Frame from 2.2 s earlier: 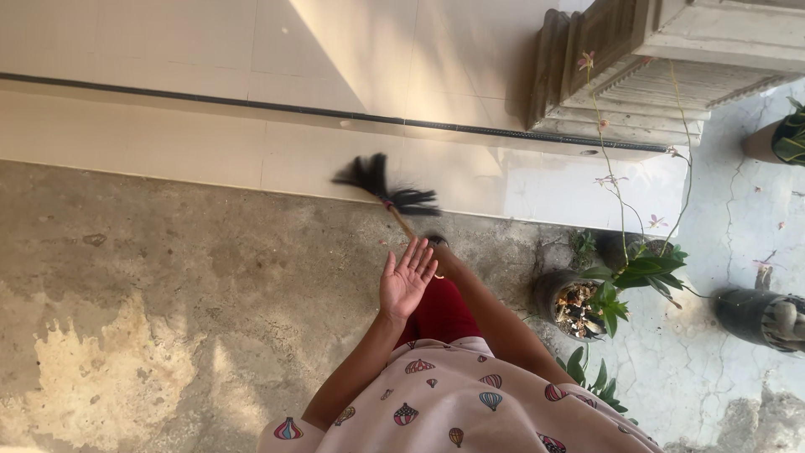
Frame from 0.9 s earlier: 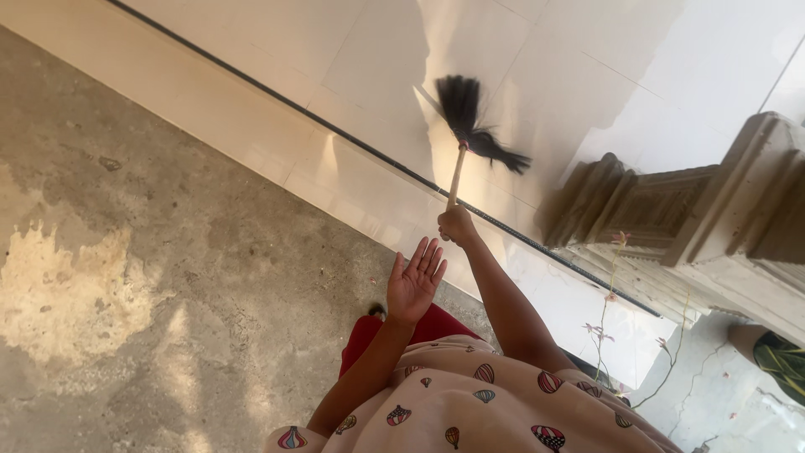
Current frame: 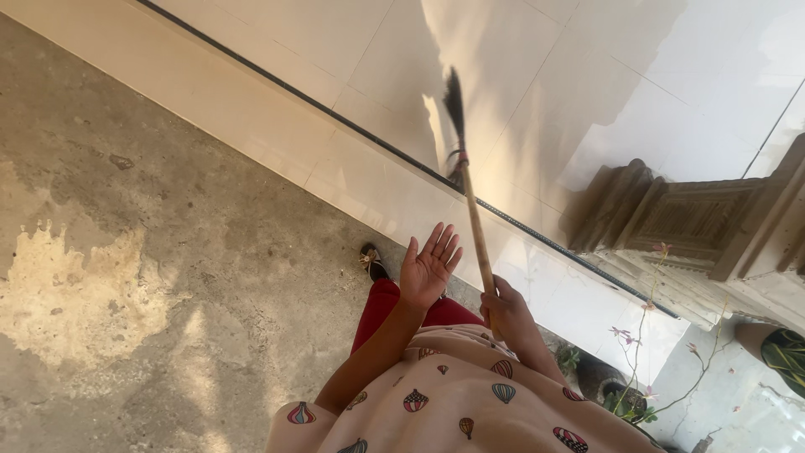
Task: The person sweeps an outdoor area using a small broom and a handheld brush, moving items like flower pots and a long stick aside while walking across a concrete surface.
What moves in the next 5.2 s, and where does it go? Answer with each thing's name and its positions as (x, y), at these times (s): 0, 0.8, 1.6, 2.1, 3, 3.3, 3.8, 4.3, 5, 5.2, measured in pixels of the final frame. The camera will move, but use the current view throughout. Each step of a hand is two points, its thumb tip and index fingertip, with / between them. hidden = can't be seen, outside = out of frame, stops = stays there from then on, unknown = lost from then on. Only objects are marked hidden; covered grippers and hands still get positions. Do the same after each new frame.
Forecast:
black-bristled broom with wooden handle: (469, 193) (336, 143) (403, 222) (362, 214) (256, 164) (278, 157) (159, 143) (86, 89) (81, 99) (31, 111)
left hand: (413, 238)/(442, 224) (319, 221)/(344, 204) (334, 238)/(358, 217) (303, 255)/(321, 232) (184, 226)/(201, 200) (174, 227)/(182, 203) (95, 212)/(109, 184) (56, 134)/(73, 107) (31, 138)/(48, 110) (21, 132)/(37, 105)
right hand: (483, 293)/(477, 286) (372, 206)/(373, 209) (432, 277)/(438, 286) (380, 233)/(386, 237) (300, 212)/(306, 218) (286, 187)/(291, 188) (196, 162)/(201, 163) (148, 123)/(159, 132) (128, 112)/(132, 110) (102, 101)/(112, 112)

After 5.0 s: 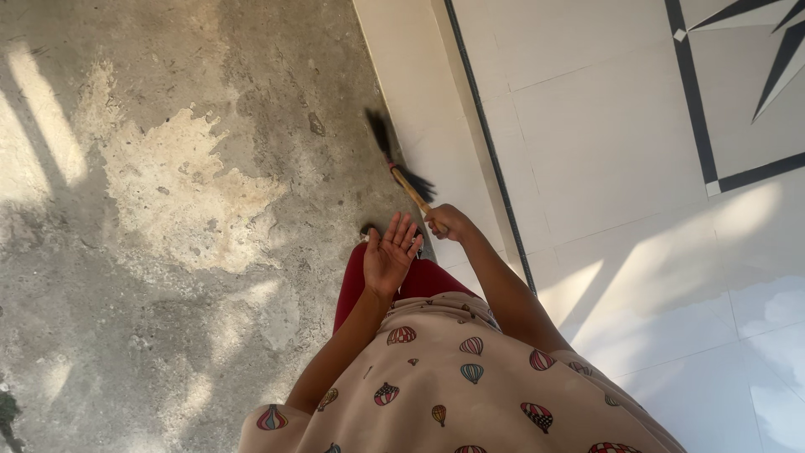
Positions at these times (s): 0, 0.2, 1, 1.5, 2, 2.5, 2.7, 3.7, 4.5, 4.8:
black-bristled broom with wooden handle: (400, 177) (370, 178) (445, 94) (333, 51) outside outside outside outside outside outside
left hand: (372, 229)/(399, 214) (367, 219)/(394, 203) (335, 112)/(365, 103) (301, 68)/(332, 57) (305, 36)/(337, 26) outside outside outside outside outside
right hand: (426, 217)/(431, 220) (433, 225)/(427, 228) (423, 126)/(430, 128) (372, 100)/(374, 103) (385, 75)/(384, 80) outside outside outside outside outside

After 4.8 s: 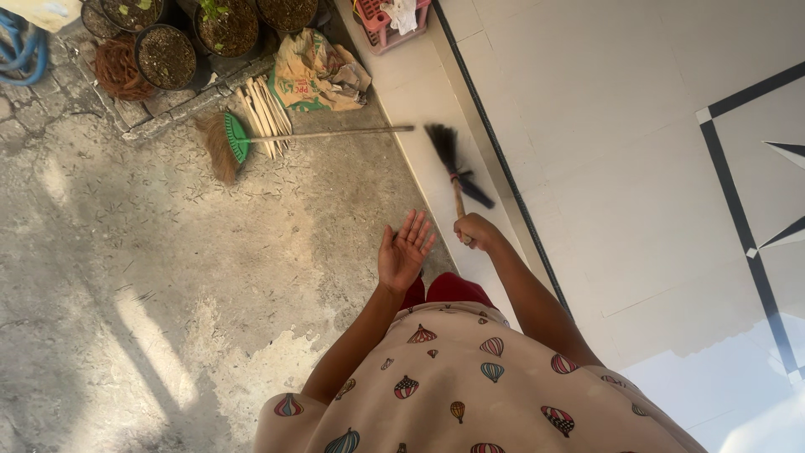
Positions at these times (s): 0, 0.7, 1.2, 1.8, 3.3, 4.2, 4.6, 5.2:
black-bristled broom with wooden handle: (455, 185) (458, 174) (439, 61) (432, 85) (539, 64) outside outside outside
left hand: (387, 225)/(415, 211) (397, 191)/(425, 176) (379, 123)/(404, 105) (372, 96)/(395, 76) (445, 64)/(480, 56) (434, 12)/(461, 8) (400, 27)/(422, 21) (373, 77)/(390, 66)
right hand: (455, 229)/(458, 232) (461, 233)/(464, 238) (429, 93)/(434, 95) (473, 123)/(477, 127) (581, 136)/(589, 148) (480, 38)/(485, 42) (443, 23)/(449, 26) (416, 63)/(422, 54)

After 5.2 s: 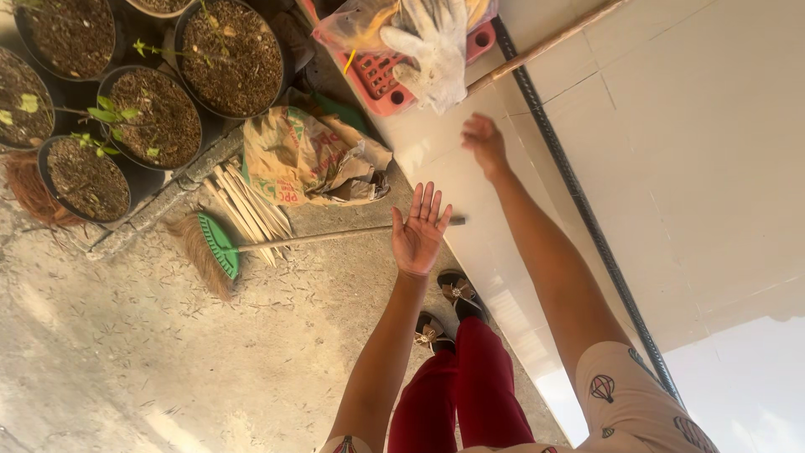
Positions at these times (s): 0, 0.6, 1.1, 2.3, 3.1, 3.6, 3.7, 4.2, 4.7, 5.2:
green-headed broom with brown bristles: (308, 238) (307, 239) (296, 243) (298, 250) (266, 305) outside outside outside outside outside
left hand: (393, 206)/(420, 186) (373, 262)/(394, 240) (354, 312)/(368, 287) (339, 333)/(345, 307) (324, 408)/(324, 377) outside outside outside outside outside
right hand: (463, 133)/(471, 110) (422, 238)/(417, 221) (411, 270)/(404, 247) (380, 295)/(386, 281) (356, 349)/(353, 332) outside outside outside outside outside

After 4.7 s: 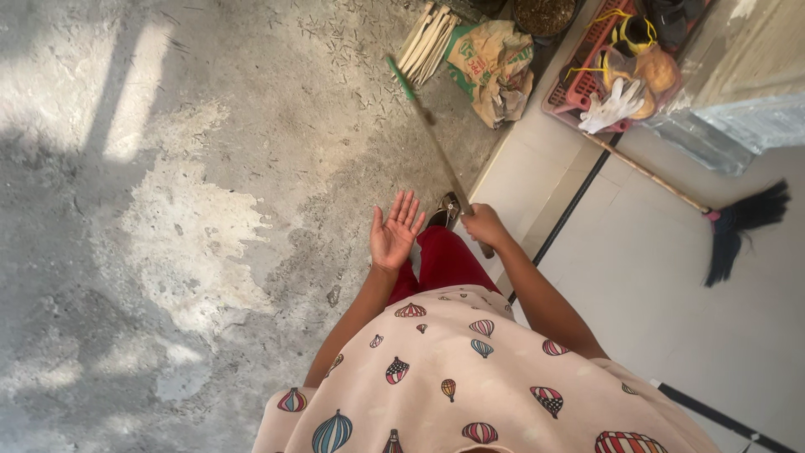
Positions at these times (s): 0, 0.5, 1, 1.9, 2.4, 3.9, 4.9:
green-headed broom with brown bristles: (438, 148) (434, 189) (473, 195) (473, 219) (499, 204) (431, 158) (374, 86)
left hand: (376, 207)/(403, 191) (378, 230)/(406, 222) (392, 241)/(421, 233) (419, 243)/(448, 239) (410, 246)/(438, 237) (360, 225)/(382, 206) (275, 151)/(298, 132)
right hand: (462, 216)/(463, 221) (440, 250)/(441, 258) (473, 264)/(477, 273) (488, 278)/(490, 281) (501, 276)/(503, 283) (439, 205)/(445, 204) (368, 136)/(373, 137)

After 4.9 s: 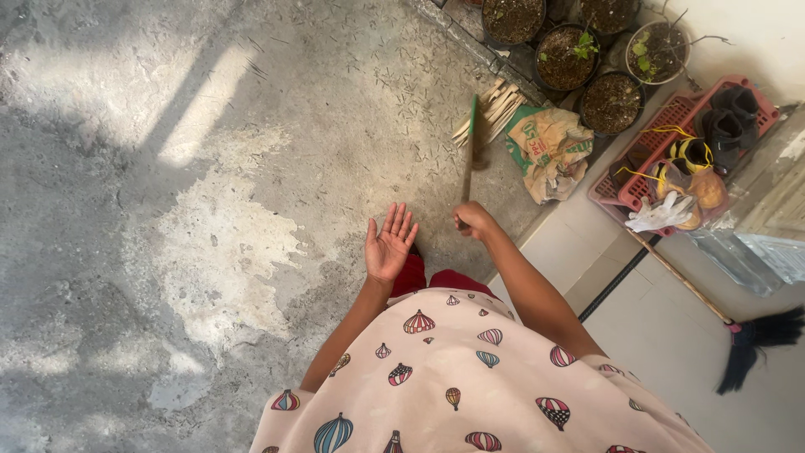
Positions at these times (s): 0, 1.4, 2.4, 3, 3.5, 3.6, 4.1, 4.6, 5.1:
green-headed broom with brown bristles: (468, 170) (467, 71) (451, 33) (323, 39) (438, 19) (442, 20) (311, 5) outside (292, 19)
left hand: (371, 219)/(395, 204) (403, 101)/(431, 91) (395, 60)/(419, 49) (358, 77)/(375, 56) (353, 28)/(379, 15) (346, 23)/(374, 11) (312, 23)/(335, 7) (282, 12)/outside (255, 29)/(272, 6)
right hand: (450, 212)/(457, 216) (468, 111)/(478, 109) (450, 75)/(459, 72) (409, 91)/(415, 85) (427, 55)/(436, 60) (425, 35)/(436, 36) (353, 43)/(349, 45) (377, 45)/(384, 45) (318, 57)/(324, 55)

